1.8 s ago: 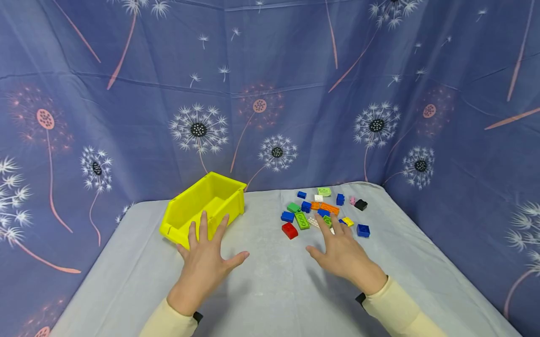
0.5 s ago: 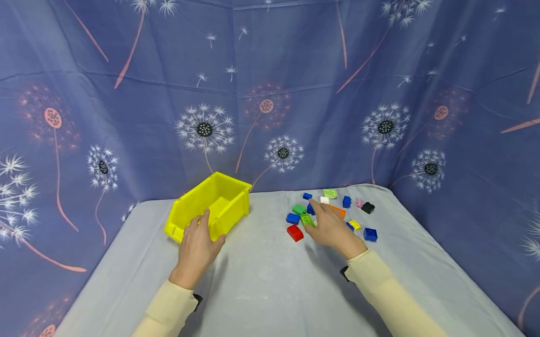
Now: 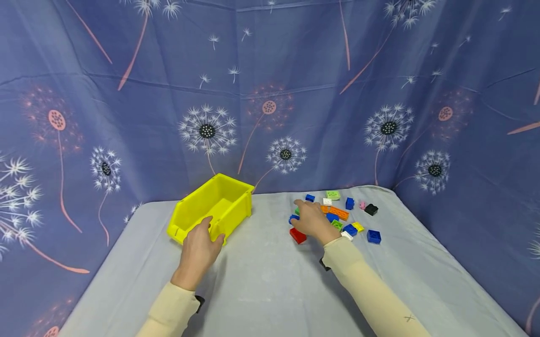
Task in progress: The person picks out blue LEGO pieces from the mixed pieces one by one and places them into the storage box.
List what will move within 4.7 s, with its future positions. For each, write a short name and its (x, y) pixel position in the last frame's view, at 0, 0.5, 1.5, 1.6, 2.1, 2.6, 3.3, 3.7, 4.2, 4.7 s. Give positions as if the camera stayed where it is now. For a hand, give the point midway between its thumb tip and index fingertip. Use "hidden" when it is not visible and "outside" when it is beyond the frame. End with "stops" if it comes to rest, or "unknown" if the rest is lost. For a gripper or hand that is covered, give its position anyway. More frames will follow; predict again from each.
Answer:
blue square LEGO brick: (293, 219) (293, 219) hidden hidden hidden (282, 217) (274, 205) (269, 198) (262, 192) (251, 183)
right hand: (298, 212) (294, 218) (293, 225) (293, 225) (293, 224) (288, 220) (277, 206) (271, 199) (263, 191) (252, 182)

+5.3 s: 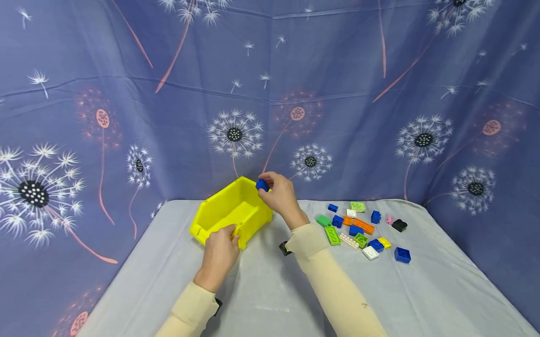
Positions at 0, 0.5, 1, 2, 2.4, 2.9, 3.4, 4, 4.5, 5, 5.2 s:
blue square LEGO brick: (262, 185) (249, 189) (243, 197) (231, 218) stops
right hand: (263, 184) (249, 188) (243, 197) (240, 202) (245, 196) (263, 192) (298, 192) (334, 189) (339, 204) (341, 216) (339, 219)

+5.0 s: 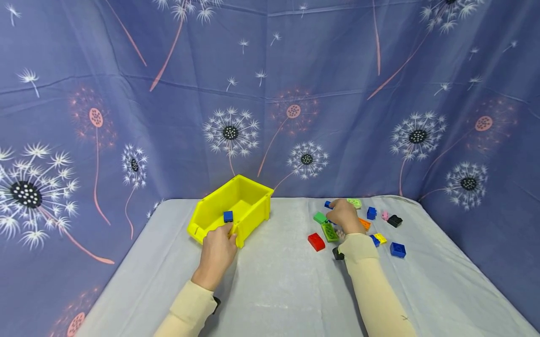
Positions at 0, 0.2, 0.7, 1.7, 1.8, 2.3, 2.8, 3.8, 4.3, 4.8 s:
blue square LEGO brick: hidden hidden hidden hidden hidden (330, 205) (331, 197) (309, 185) (290, 174) (273, 170)
right hand: (337, 213) (336, 216) (336, 220) (335, 220) (335, 220) (335, 209) (334, 198) (311, 183) (290, 172) (274, 169)

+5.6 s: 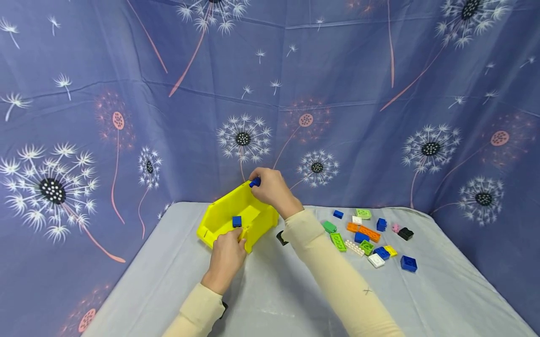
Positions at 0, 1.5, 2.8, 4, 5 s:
blue square LEGO brick: (255, 183) (240, 206) (230, 228) stops
right hand: (256, 184) (244, 210) (246, 204) (271, 178) (317, 190)

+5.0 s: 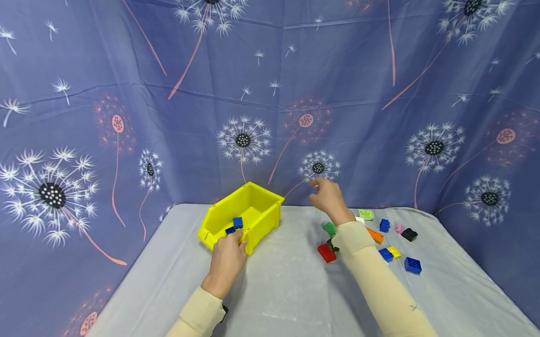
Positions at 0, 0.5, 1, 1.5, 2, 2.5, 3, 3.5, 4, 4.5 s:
small blue LEGO brick: (339, 215) (339, 215) (339, 215) hidden hidden hidden hidden hidden hidden (327, 199)
right hand: (318, 191) (334, 197) (342, 204) (344, 209) (343, 213) (342, 217) (342, 222) (343, 221) (340, 215) (331, 203)

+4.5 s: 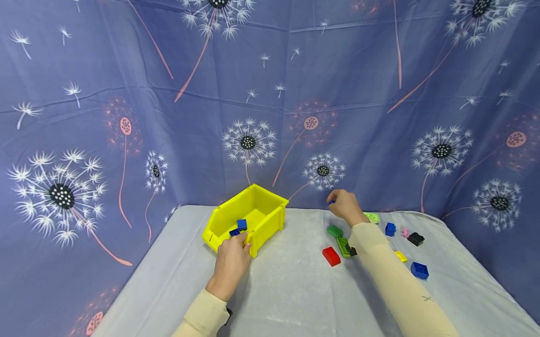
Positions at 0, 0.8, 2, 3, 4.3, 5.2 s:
small blue LEGO brick: (332, 202) (308, 187) (273, 186) (257, 198) (251, 222) hidden
right hand: (336, 206) (310, 189) (275, 188) (259, 201) (256, 213) (260, 208)

